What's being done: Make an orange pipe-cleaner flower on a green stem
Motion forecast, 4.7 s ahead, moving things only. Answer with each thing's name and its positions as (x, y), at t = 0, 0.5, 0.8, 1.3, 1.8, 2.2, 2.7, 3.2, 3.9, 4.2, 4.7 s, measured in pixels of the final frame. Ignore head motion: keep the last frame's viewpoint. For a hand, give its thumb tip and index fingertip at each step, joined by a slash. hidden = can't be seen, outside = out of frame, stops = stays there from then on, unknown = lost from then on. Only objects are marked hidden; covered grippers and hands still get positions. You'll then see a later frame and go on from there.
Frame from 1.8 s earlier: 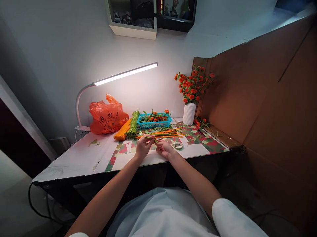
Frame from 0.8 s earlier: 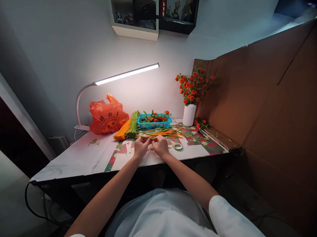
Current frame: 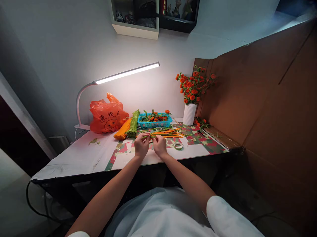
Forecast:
left hand: (151, 135)/(150, 136) (153, 136)/(151, 136) (155, 137)/(150, 135) (156, 140)/(153, 139) (155, 141)/(155, 140) (156, 140)/(155, 141) (157, 140)/(155, 140) (156, 139)/(155, 140) (158, 141)/(158, 141) (157, 140)/(156, 141) (156, 141)/(154, 141)
right hand: (152, 137)/(153, 142) (155, 135)/(157, 140) (152, 136)/(152, 138) (155, 136)/(156, 137) (157, 138)/(158, 142) (155, 143)/(156, 146) (156, 140)/(155, 140) stops

